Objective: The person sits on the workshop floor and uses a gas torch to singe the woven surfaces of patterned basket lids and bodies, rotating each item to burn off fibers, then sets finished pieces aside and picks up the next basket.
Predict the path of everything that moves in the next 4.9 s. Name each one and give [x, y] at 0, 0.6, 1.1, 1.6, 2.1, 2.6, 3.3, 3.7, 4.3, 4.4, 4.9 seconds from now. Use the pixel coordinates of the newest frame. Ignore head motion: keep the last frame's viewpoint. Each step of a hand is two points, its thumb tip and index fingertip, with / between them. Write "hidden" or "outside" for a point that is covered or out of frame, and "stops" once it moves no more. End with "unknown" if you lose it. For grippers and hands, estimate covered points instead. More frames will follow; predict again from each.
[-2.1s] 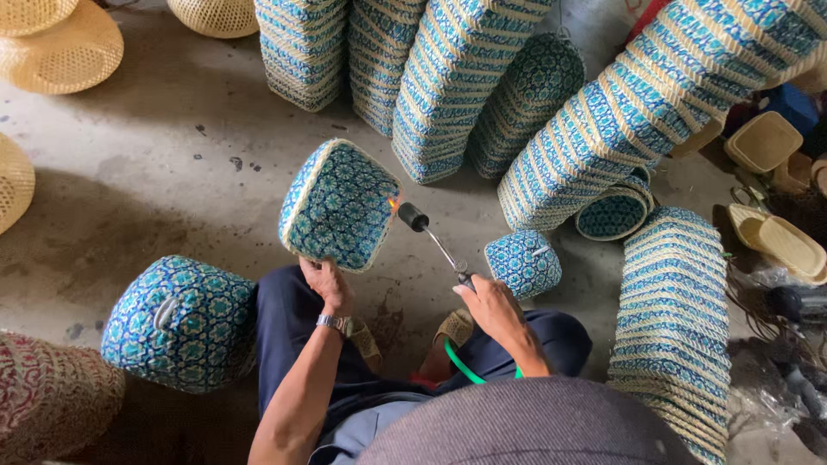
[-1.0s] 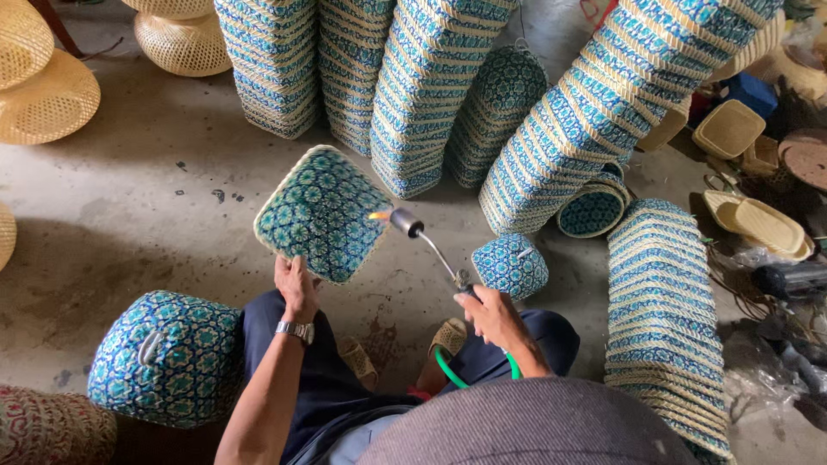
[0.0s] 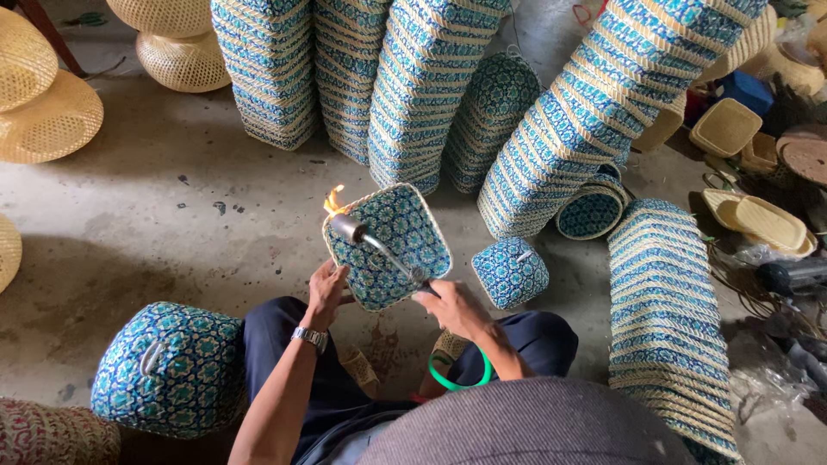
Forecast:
gas torch with green hose: [388, 256] [464, 224] [448, 218] [444, 237] [429, 251] [447, 239] [437, 269] [439, 258] [444, 251] [447, 241] [439, 238]
blue patterned woven basket lid: [386, 247] [400, 271] [377, 255] [338, 244] [320, 242] [306, 234] [304, 215] [301, 215] [295, 226] [301, 232] [321, 239]
left hand: [347, 266]/[351, 256] [348, 275]/[354, 275] [387, 321]/[397, 302] [299, 243]/[298, 238] [266, 235]/[272, 241] [227, 244]/[247, 224] [243, 254]/[271, 234] [238, 245]/[263, 222] [215, 230]/[232, 216] [222, 223]/[242, 232] [279, 229]/[282, 235]
right hand: [420, 294]/[429, 303] [453, 280]/[474, 281] [444, 266]/[458, 274] [480, 280]/[492, 297] [480, 290]/[489, 302] [488, 281]/[496, 297] [473, 310]/[484, 326] [474, 301]/[483, 319] [480, 289]/[485, 305] [489, 284]/[482, 292] [472, 274]/[484, 292]

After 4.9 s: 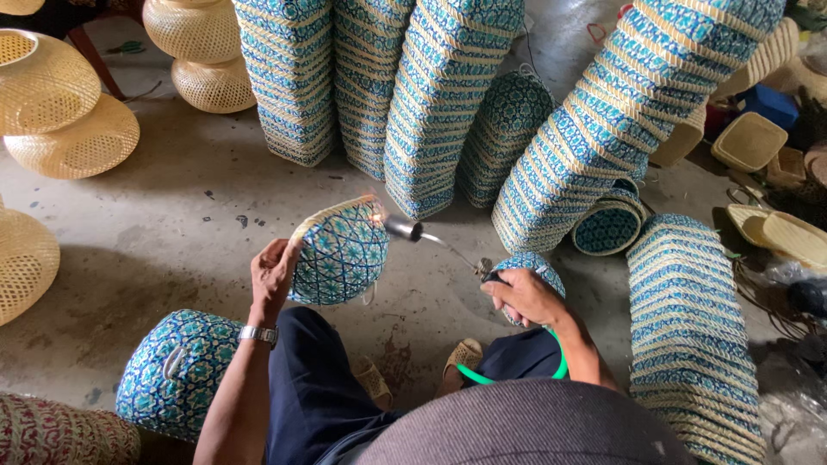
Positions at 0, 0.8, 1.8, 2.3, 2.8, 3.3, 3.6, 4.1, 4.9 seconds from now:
gas torch with green hose: [452, 252] [432, 262] [430, 261] [448, 251] [461, 233] [420, 283] [465, 245] stops
blue patterned woven basket lid: [337, 252] [351, 247] [314, 234] [315, 225] [315, 229] [304, 208] [276, 215] [177, 355] [207, 360]
left hand: [297, 242]/[300, 248] [319, 254]/[327, 256] [280, 263]/[288, 249] [267, 249]/[278, 240] [249, 240]/[265, 230] [264, 244]/[274, 232] [228, 260]/[241, 244] [103, 413]/[125, 376] [192, 358]/[118, 361]
right hand: [486, 288]/[498, 306] [473, 298]/[486, 314] [465, 303]/[476, 315] [480, 293]/[494, 311] [495, 274]/[501, 293] [463, 319]/[473, 332] [495, 289]/[498, 306] [492, 287]/[496, 304] [495, 286]/[499, 300]

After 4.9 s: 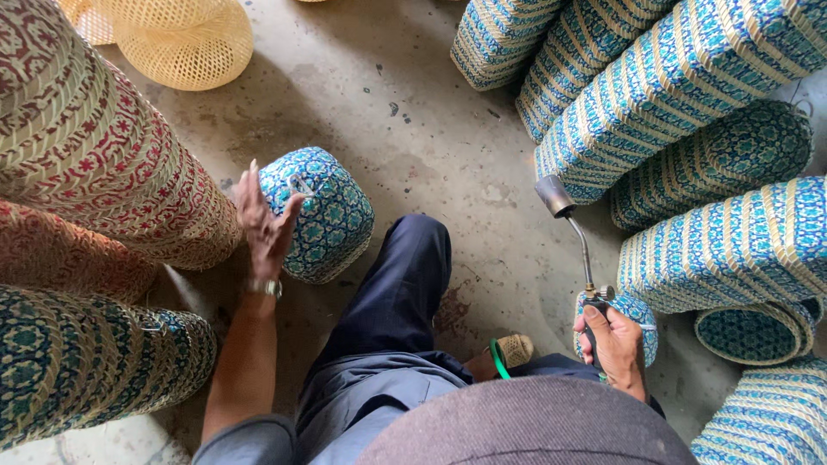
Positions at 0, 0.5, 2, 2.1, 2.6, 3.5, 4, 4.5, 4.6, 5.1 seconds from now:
gas torch with green hose: [583, 249] [548, 254] [437, 222] [435, 222] [454, 226] [520, 221] [547, 237] [546, 247] stops
blue patterned woven basket lid: [310, 204] [273, 190] stops
blue patterned woven basket lid: [620, 328] [620, 328] [592, 331] [590, 333] [555, 300] [452, 273] stops
left hand: [302, 194]/[252, 161] [255, 169]/[240, 155] [422, 269]/[437, 261] [420, 269]/[432, 261] [442, 273]/[456, 264] [513, 264]/[519, 268] [458, 291]/[466, 265] [454, 305]/[468, 263] [464, 295]/[462, 252] [469, 258]/[461, 256]
right hand: [588, 308]/[581, 323] [540, 305]/[535, 324] [612, 303]/[625, 307] [614, 303]/[622, 309] [567, 274]/[562, 276] [504, 265]/[505, 249] [527, 263]/[522, 268] [529, 278]/[525, 278] [527, 277]/[524, 281] [524, 277]/[535, 274]

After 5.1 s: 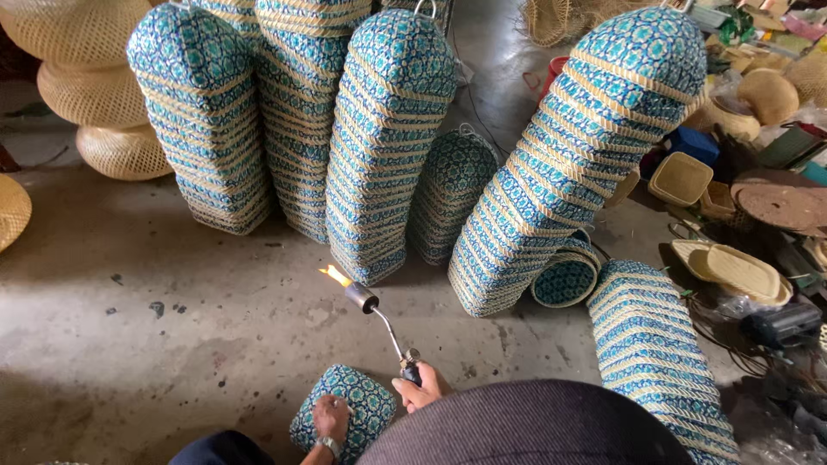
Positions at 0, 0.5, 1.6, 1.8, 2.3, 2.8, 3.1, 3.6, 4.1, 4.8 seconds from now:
gas torch with green hose: [390, 333] [387, 330] [394, 355] [390, 351] [379, 341] [376, 344] [373, 335] [363, 324] [350, 342] [377, 330]
blue patterned woven basket lid: [344, 409] [343, 408] [260, 274] [248, 267] [243, 275] [233, 277] [227, 298] [248, 339] [251, 350] [241, 371]
left hand: [346, 386]/[339, 388] [344, 387]/[346, 403] [195, 316]/[207, 322] [183, 319]/[197, 322] [175, 314]/[186, 323] [154, 315]/[164, 322] [142, 319]/[155, 327] [178, 326]/[194, 324] [198, 335]/[207, 318] [185, 334]/[193, 310]
right hand: [394, 376]/[403, 362] [384, 374]/[391, 362] [421, 406]/[434, 426] [416, 403]/[428, 419] [400, 388]/[410, 399] [405, 390]/[420, 403] [413, 380]/[427, 392] [405, 372]/[416, 375] [398, 387]/[411, 396] [420, 372]/[439, 387]

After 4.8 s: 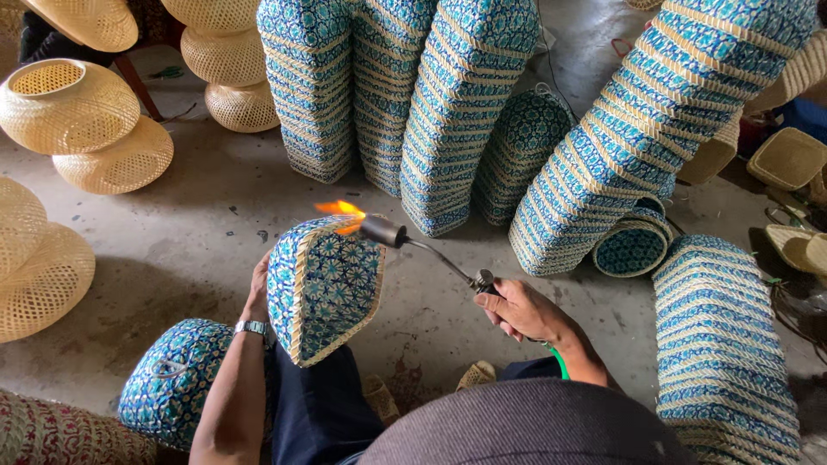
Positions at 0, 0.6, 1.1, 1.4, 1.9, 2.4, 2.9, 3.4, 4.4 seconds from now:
gas torch with green hose: [443, 258] [450, 279] [451, 254] [462, 251] [487, 224] [477, 233] [402, 316] [414, 298] [454, 294]
blue patterned woven basket lid: [326, 288] [334, 275] [352, 276] [371, 284] [426, 317] [431, 320] [399, 286] [389, 290] [396, 296]
left hand: [287, 250]/[293, 233] [285, 261]/[310, 252] [314, 278]/[336, 265] [350, 298]/[367, 284] [332, 311]/[363, 301] [385, 341]/[392, 333] [376, 326]/[373, 318] [370, 325]/[361, 308] [366, 321]/[362, 302]
right hand: [479, 297]/[495, 314] [478, 316]/[498, 333] [472, 296]/[480, 308] [447, 298]/[461, 310] [475, 277]/[489, 280] [477, 275]/[492, 283] [436, 352]/[449, 349] [442, 342]/[457, 339] [477, 333]/[492, 341]

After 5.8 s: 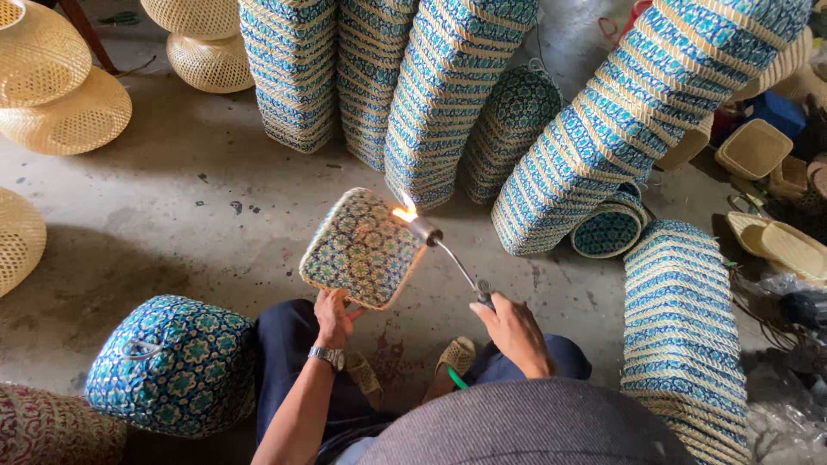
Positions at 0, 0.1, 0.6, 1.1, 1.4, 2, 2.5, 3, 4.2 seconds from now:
gas torch with green hose: [456, 262] [457, 263] [450, 265] [453, 246] [445, 287] [445, 282] [438, 272] [424, 260] [434, 263]
blue patterned woven basket lid: [362, 248] [358, 245] [344, 235] [349, 231] [341, 225] [332, 224] [358, 235] [379, 239] [397, 251]
left hand: [344, 290]/[341, 281] [344, 288]/[341, 280] [335, 278]/[330, 271] [347, 277]/[339, 268] [344, 273]/[333, 262] [345, 269]/[337, 267] [356, 281]/[345, 274] [370, 287]/[363, 279] [368, 294]/[371, 284]
right hand: [474, 303]/[485, 305] [475, 305]/[489, 309] [469, 303]/[487, 307] [472, 291]/[487, 294] [466, 324]/[483, 327] [467, 322]/[479, 322] [449, 306]/[466, 308] [437, 294]/[452, 294] [450, 298]/[465, 300]

